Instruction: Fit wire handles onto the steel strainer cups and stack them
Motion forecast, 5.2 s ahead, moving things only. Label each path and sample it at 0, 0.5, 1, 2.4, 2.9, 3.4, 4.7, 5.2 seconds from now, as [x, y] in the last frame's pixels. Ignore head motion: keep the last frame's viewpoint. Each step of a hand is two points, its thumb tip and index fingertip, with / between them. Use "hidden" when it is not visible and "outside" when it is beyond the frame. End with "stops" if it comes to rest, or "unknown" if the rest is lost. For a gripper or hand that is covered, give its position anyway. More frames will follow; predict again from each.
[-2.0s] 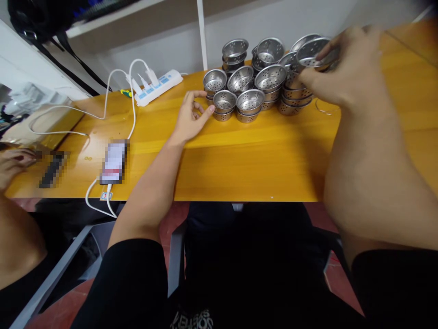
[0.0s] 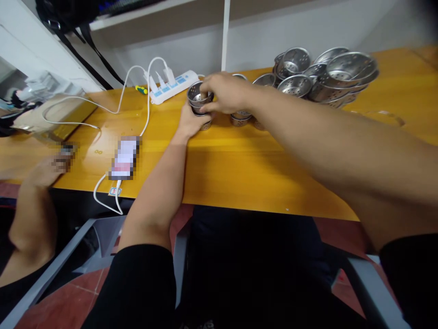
stack of small steel strainer cups: [202, 111] [191, 109] stops
small steel strainer cup: [199, 95] [190, 100] stops
perforated steel strainer cup: [241, 116] [238, 125] [250, 117] [245, 116] [252, 115] [263, 113] [278, 132] [278, 132]
perforated steel strainer cup: [238, 127] [234, 137] [239, 127] [234, 122] [236, 121] [237, 121] [227, 115] [226, 111]
thin curved wire handle: hidden hidden hidden hidden hidden hidden [346, 116] [364, 114]
left hand: [211, 114]/[204, 98] [202, 111]/[171, 92] [254, 147]/[246, 115] [249, 134]/[240, 112] [251, 137]/[244, 113] [256, 135]/[246, 123] [241, 126]/[229, 109] [237, 127]/[227, 103]
right hand: [203, 112]/[209, 101] [239, 141]/[246, 142] [250, 130]/[252, 137] [255, 125]/[250, 116] [252, 130]/[249, 119] [258, 125]/[259, 129] [345, 123]/[353, 124] [347, 127]/[378, 125]

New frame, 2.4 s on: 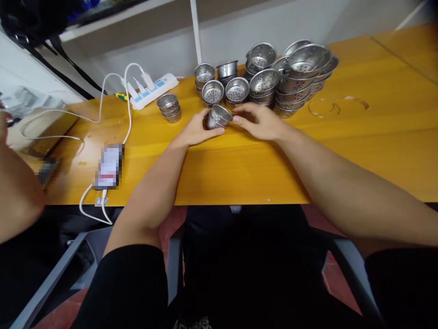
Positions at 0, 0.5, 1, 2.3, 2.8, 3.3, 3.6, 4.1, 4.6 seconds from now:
perforated steel strainer cup: [221, 115] [225, 114] [230, 112] [242, 129] stops
perforated steel strainer cup: [215, 122] [216, 121] [217, 121] [207, 115] [206, 112] [209, 112] [211, 112] [221, 121] [222, 120]
thin curved wire handle: hidden hidden hidden [316, 106] [331, 103] [274, 97] [231, 93] [222, 113] [222, 113]
left hand: [228, 132]/[219, 112] [229, 135]/[222, 112] [232, 133]/[225, 122] [218, 126]/[207, 109] [216, 126]/[205, 104] [217, 129]/[212, 104] [218, 129]/[213, 102] [232, 142]/[223, 107] [234, 141]/[225, 110]
right hand: [232, 123]/[228, 115] [227, 128]/[226, 118] [230, 123]/[236, 126] [317, 113]/[323, 113] [319, 116]/[344, 112] unknown

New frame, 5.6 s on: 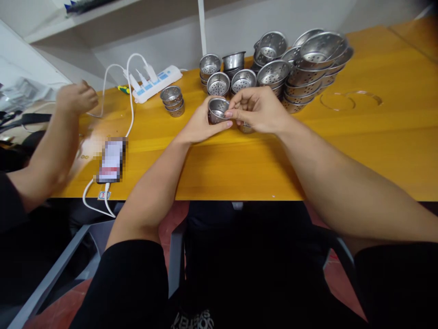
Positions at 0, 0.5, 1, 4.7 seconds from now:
perforated steel strainer cup: [246, 126] hidden hidden [213, 101]
perforated steel strainer cup: [219, 110] [216, 106] [216, 106] [234, 99]
left hand: [231, 128]/[225, 101] [227, 125]/[219, 95] [225, 123]/[218, 96] [220, 118]/[212, 87]
right hand: [223, 118]/[229, 112] [223, 117]/[222, 112] [226, 116]/[216, 108] [301, 76]/[303, 67]

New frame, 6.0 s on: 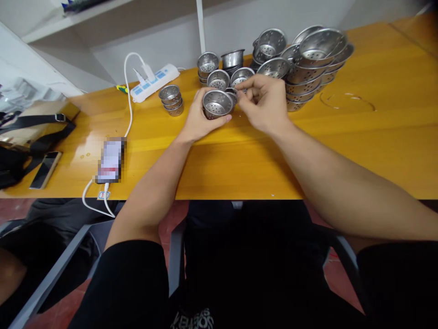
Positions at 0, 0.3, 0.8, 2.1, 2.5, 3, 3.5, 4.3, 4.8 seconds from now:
perforated steel strainer cup: [218, 104] [218, 103] [223, 107] [217, 104] [217, 103] [217, 103] [229, 85] [226, 95] [226, 96]
thin curved wire handle: [231, 90] [227, 94] [226, 99] [219, 105] [217, 106] [218, 108] [229, 89] hidden hidden
left hand: [228, 119]/[217, 89] [230, 121]/[217, 89] [236, 130]/[226, 97] [227, 120]/[221, 94] [226, 120]/[218, 92] [227, 120]/[219, 92] [220, 108]/[212, 83] [219, 116]/[217, 92] [183, 90]/[163, 76]
right hand: [225, 94]/[234, 94] [221, 101]/[230, 100] [221, 102]/[231, 100] [221, 108]/[226, 102] [223, 113]/[223, 108] [219, 123]/[215, 111] [231, 98]/[232, 95] [225, 103]/[230, 102] [226, 104]/[232, 91]

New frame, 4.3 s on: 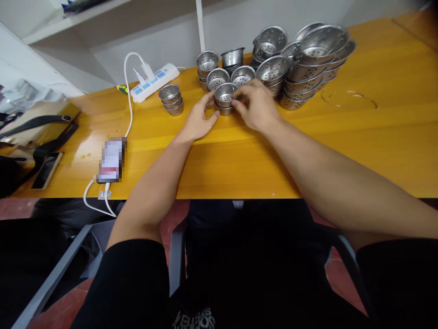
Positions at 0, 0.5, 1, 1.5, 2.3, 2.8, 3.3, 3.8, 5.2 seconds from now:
stack of small steel strainer cups: [172, 105] [172, 105] [178, 105] [183, 106] [183, 107] [188, 108] stops
small steel strainer cup: [169, 93] [169, 93] [173, 93] [178, 93] [177, 91] [178, 93] [170, 91] [176, 89] [169, 83]
left hand: [219, 115]/[217, 91] [183, 89]/[163, 75] unknown
right hand: [225, 102]/[230, 101] [226, 103]/[232, 90] [223, 107]/[228, 99] [221, 111]/[226, 106] [222, 113]/[224, 111] [221, 115]/[223, 112] [222, 115]/[223, 113] stops

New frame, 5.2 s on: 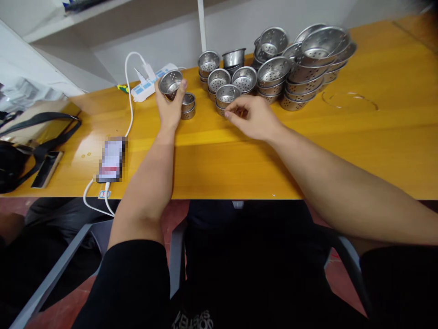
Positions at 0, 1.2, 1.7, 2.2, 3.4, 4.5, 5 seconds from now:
small steel strainer cup: [170, 83] [207, 100] [208, 100] [209, 100] [219, 102] [219, 103] [217, 105]
thin curved wire handle: [331, 102] [332, 98] hidden hidden [226, 95] [224, 95] [218, 107]
left hand: [181, 84]/[169, 75] [220, 116]/[207, 92] [221, 117]/[208, 89] [219, 114]/[208, 89] [233, 123]/[218, 89] [230, 117]/[218, 92] [228, 121]/[220, 95]
right hand: [222, 116]/[223, 117] [344, 112]/[354, 103] unknown

